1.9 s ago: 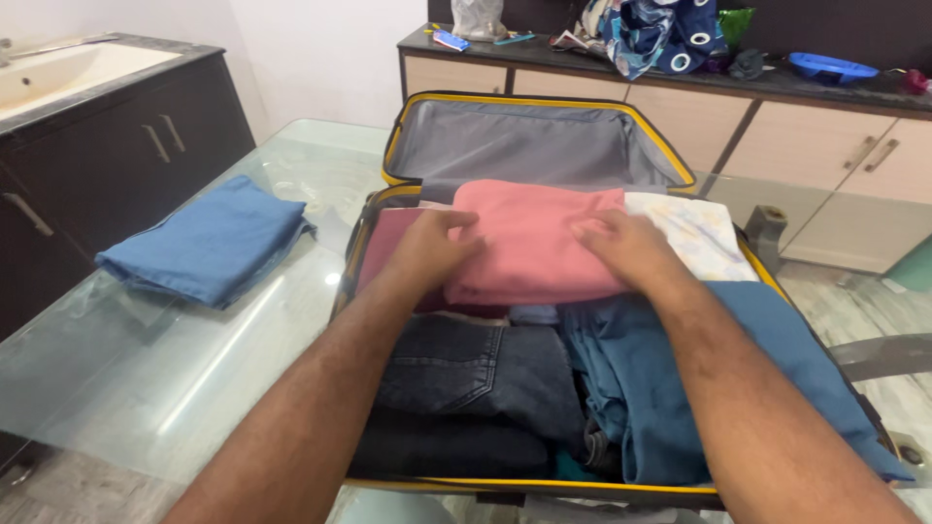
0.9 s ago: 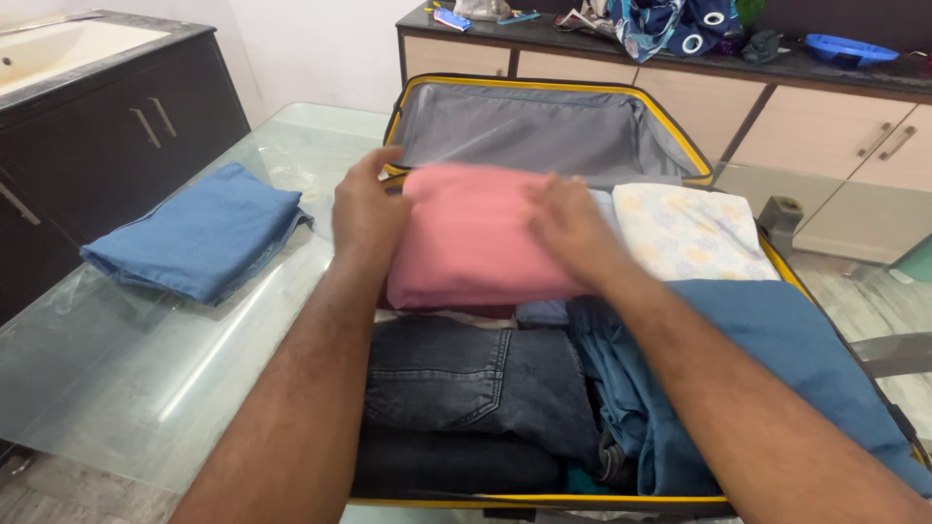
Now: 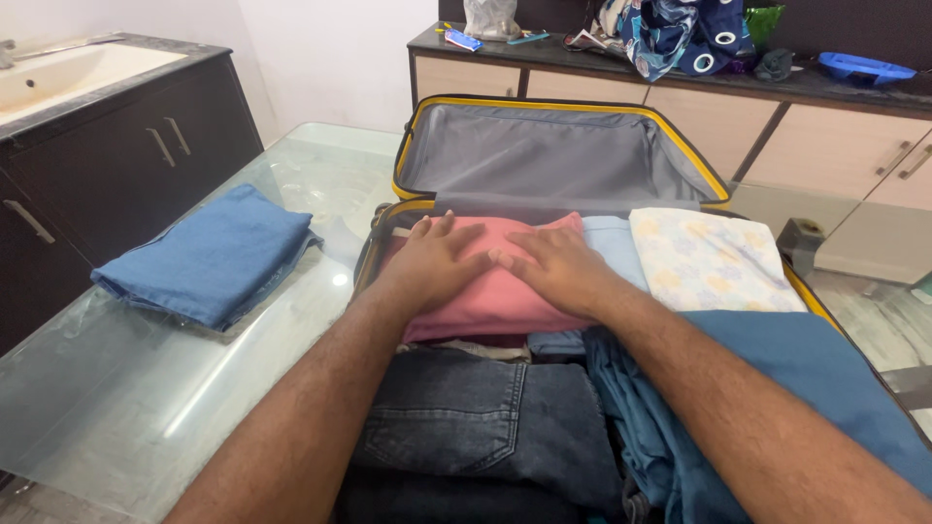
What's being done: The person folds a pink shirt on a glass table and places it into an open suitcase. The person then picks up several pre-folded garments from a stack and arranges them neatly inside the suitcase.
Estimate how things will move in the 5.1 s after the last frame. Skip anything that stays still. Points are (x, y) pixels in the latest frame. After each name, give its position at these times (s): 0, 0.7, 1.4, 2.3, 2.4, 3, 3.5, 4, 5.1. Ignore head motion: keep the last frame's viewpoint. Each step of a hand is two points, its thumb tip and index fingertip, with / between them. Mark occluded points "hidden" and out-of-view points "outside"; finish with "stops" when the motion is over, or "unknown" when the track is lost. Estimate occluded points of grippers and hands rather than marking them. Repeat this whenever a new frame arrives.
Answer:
folded pink shirt: (492, 277) (485, 275) (505, 270) (476, 270) (478, 268) (469, 268) (472, 259) (467, 271) (465, 260)
left hand: (491, 263)/(480, 229) (491, 270)/(476, 230) (465, 338)/(434, 247) (386, 311)/(396, 285) (386, 311)/(399, 275) (395, 318)/(432, 264) (438, 262)/(425, 244) (472, 277)/(452, 225) (410, 230)/(386, 207)
right hand: (504, 262)/(510, 240) (504, 277)/(510, 239) (537, 348)/(553, 254) (509, 343)/(509, 262) (507, 343)/(511, 259) (509, 341)/(503, 263) (512, 308)/(509, 260) (489, 261)/(494, 223) (508, 246)/(529, 208)

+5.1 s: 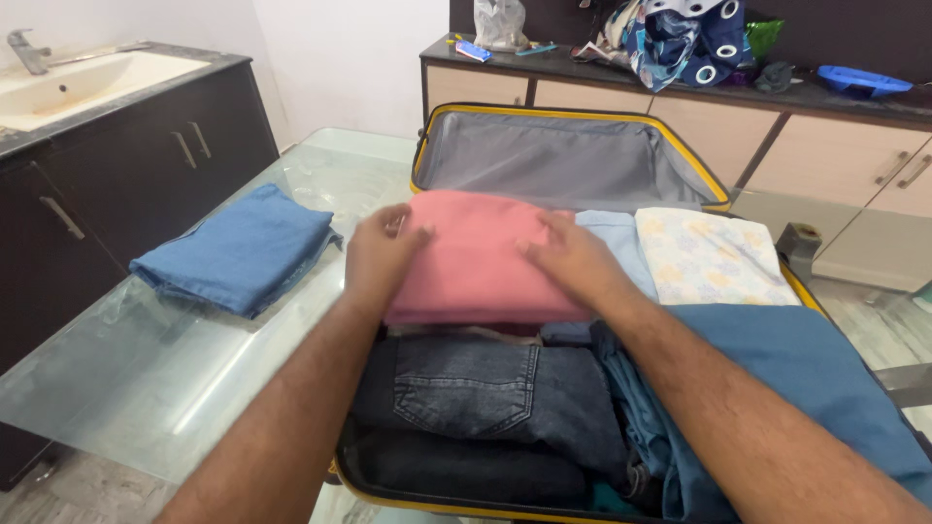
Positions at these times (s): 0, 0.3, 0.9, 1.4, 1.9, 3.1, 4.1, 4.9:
folded blue jeans: (236, 250) (236, 250) (236, 250) (236, 250) (236, 250) (231, 258) (229, 310) (245, 324)
left hand: (429, 228)/(406, 206) (433, 218)/(423, 198) (442, 325)/(420, 260) (373, 339)/(399, 273) (373, 313)/(380, 266) (225, 281)/(229, 304) (226, 353)/(235, 357) (236, 342)/(246, 339)
right hand: (523, 245)/(543, 210) (520, 228)/(532, 206) (637, 279)/(641, 228) (798, 325)/(806, 330) (813, 339)/(810, 338) (490, 323)/(486, 240) (497, 331)/(493, 245) (502, 340)/(496, 256)

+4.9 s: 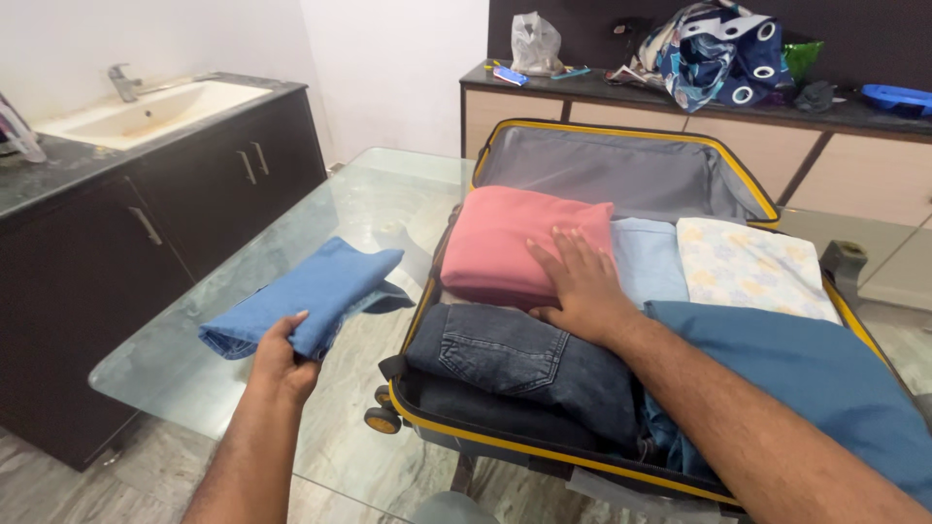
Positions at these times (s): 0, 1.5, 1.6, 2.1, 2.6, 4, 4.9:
folded blue jeans: (309, 298) (544, 347) (541, 345) (536, 336) (546, 348) (537, 351) (535, 352)
left hand: (301, 314)/(307, 314) (457, 322)/(466, 334) (458, 321)/(457, 328) (483, 306)/(408, 216) (545, 374)/(531, 282) (541, 324)/(509, 261) (525, 312)/(501, 260)
right hand: (536, 318)/(533, 242) (630, 308)/(596, 323) (626, 319)/(601, 331) (608, 313)/(692, 218) (567, 403)/(564, 299) (572, 413)/(561, 304) (570, 344)/(576, 292)

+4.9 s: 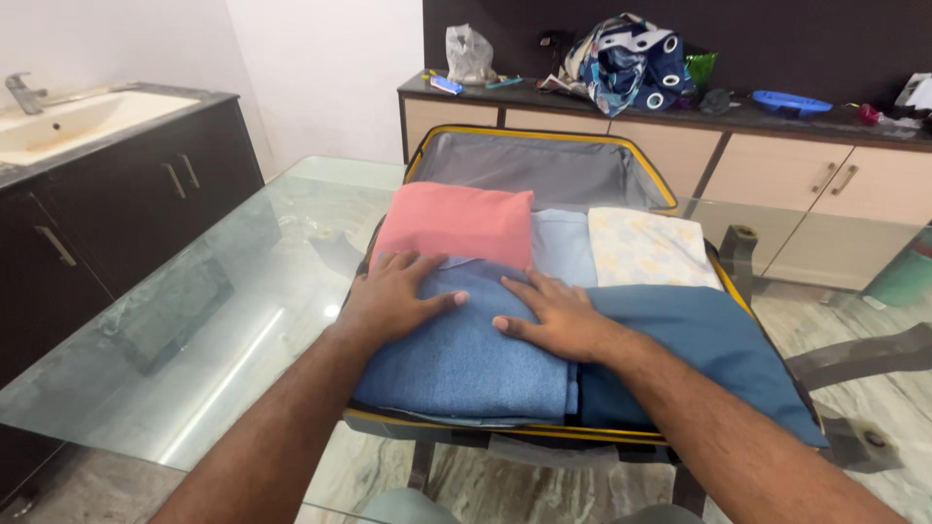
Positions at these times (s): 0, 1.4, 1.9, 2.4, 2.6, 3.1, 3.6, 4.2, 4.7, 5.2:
yellow-trimmed suitcase: (549, 279) (549, 279) (549, 279) (549, 279) (549, 279) (549, 279) (549, 279) (546, 235) (546, 244) (564, 192)
left hand: (458, 300)/(435, 255) (455, 274)/(448, 230) (407, 246)/(400, 222) (406, 247)/(433, 226) (419, 242)/(424, 224) (439, 261)/(427, 226) (429, 193)/(396, 180) (434, 149)/(413, 170) (403, 180)/(397, 165) (409, 135)/(403, 124)
right hand: (502, 327)/(508, 280) (499, 272)/(502, 237) (608, 271)/(605, 243) (619, 289)/(624, 258) (616, 288)/(620, 256) (608, 292)/(611, 258) (665, 216)/(678, 195) (670, 190)/(679, 193) (676, 212)/(672, 200) (704, 180)/(716, 159)

